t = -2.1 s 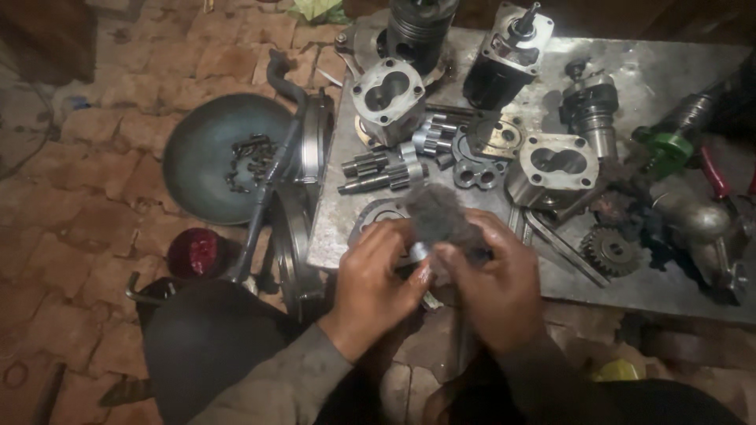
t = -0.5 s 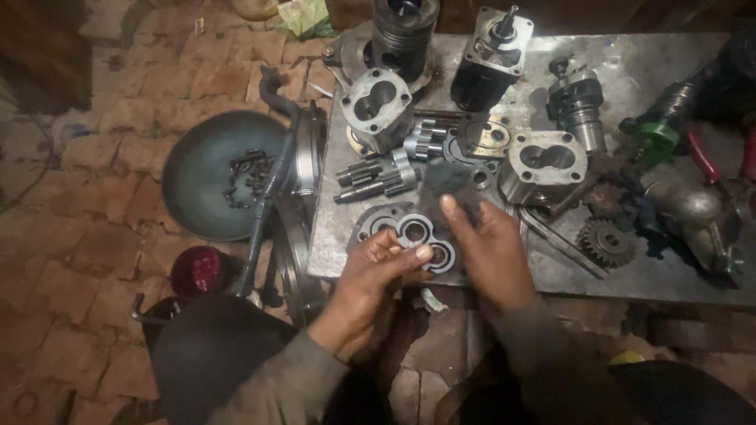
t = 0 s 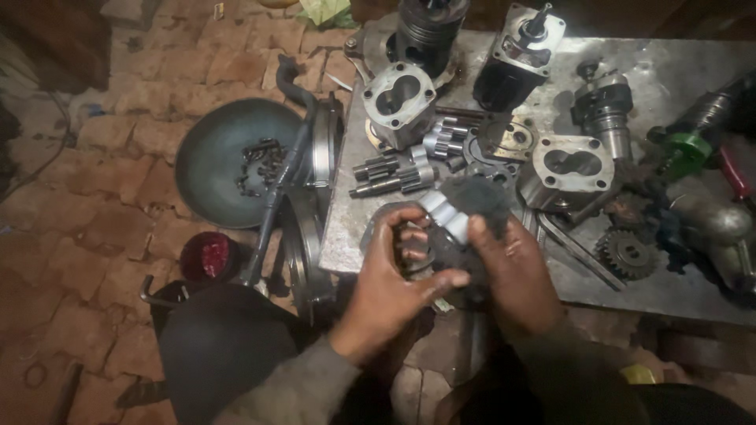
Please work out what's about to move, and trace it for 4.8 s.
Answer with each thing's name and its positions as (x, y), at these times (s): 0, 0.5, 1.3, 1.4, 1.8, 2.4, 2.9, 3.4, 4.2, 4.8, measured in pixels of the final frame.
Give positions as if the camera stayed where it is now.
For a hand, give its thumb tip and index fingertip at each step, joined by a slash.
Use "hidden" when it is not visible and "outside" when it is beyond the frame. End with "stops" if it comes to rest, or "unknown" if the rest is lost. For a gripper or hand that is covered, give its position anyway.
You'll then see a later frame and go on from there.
dark grey cleaning rag: (475, 215) (443, 236) (477, 206) (484, 194) (473, 198) (453, 254) (528, 209) (569, 249) stops
silver figure-eight bushing block: (446, 216) (418, 267) (433, 263) (414, 242) (414, 237) (413, 229) (412, 223) stops
aluminium gear pump housing: (567, 175) (567, 175) (567, 175) (567, 175) (567, 175) (567, 175) (567, 175) (567, 175) (568, 160) (591, 155)
left hand: (456, 269)/(420, 212) (449, 279)/(417, 204) (437, 291)/(417, 224) (427, 274)/(404, 209) (427, 253)/(415, 211) (428, 205)/(450, 182) (461, 305)/(460, 237) (379, 204)/(366, 160) (386, 216)/(375, 178) (391, 222)/(376, 180)
right hand: (474, 228)/(457, 219) (446, 263)/(447, 227) (471, 227)/(475, 208) (485, 222)/(482, 204) (471, 232)/(471, 206) (433, 305)/(437, 264) (547, 224)/(547, 192) (583, 208)/(625, 169) (557, 202)/(587, 130) (651, 123)/(591, 124)

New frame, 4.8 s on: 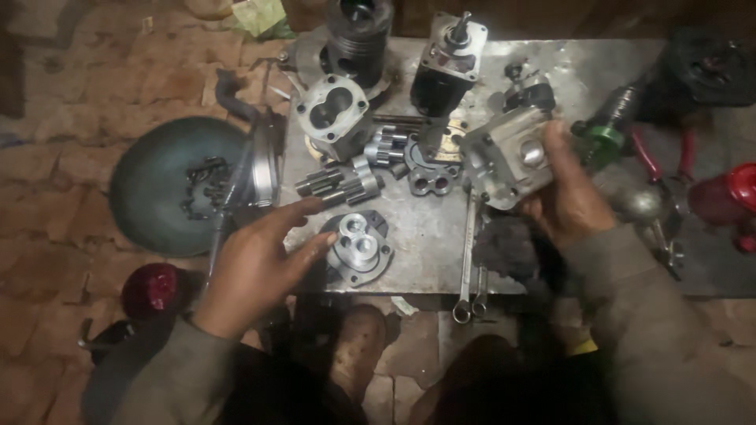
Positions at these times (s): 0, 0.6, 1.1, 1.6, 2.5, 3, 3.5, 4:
silver figure-eight bushing block: (359, 237) (359, 237) (359, 237) (359, 237) (389, 236) (362, 246) (358, 244) (345, 244)
left hand: (332, 241)/(315, 201) (332, 240)/(314, 202) (323, 246)/(302, 194) (335, 238)/(307, 182) (326, 253)/(327, 215) (356, 266)/(356, 226) (357, 260)/(353, 250) (322, 237)/(317, 222)
right hand: (557, 125)/(512, 128) (485, 148)/(567, 119) (482, 158)/(539, 116) (400, 221)/(416, 193) (418, 234)/(384, 247) (388, 259)/(369, 237) (372, 273)/(366, 236) (370, 269)/(363, 254)

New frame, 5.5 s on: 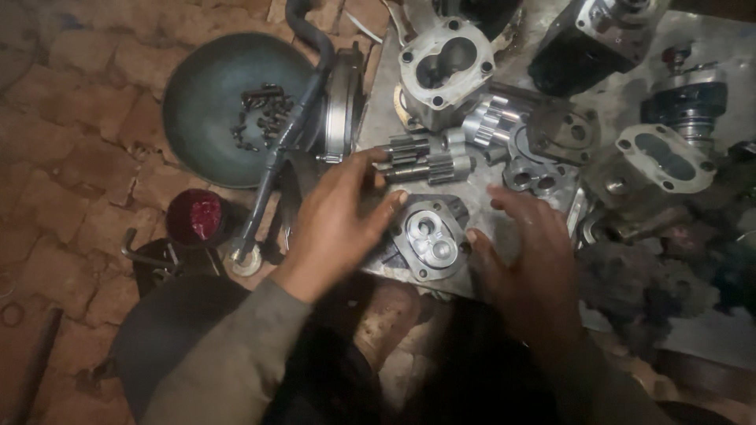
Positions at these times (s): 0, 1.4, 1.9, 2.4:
aluminium gear pump housing: (446, 73) (446, 73) (443, 60) (455, 115)
left hand: (399, 194)/(383, 151) (397, 163)/(395, 130) (408, 144)/(397, 103) (417, 146)/(403, 99)
right hand: (476, 239)/(493, 199) (442, 177)/(465, 143) (417, 124)/(450, 46) (482, 138)/(487, 112)

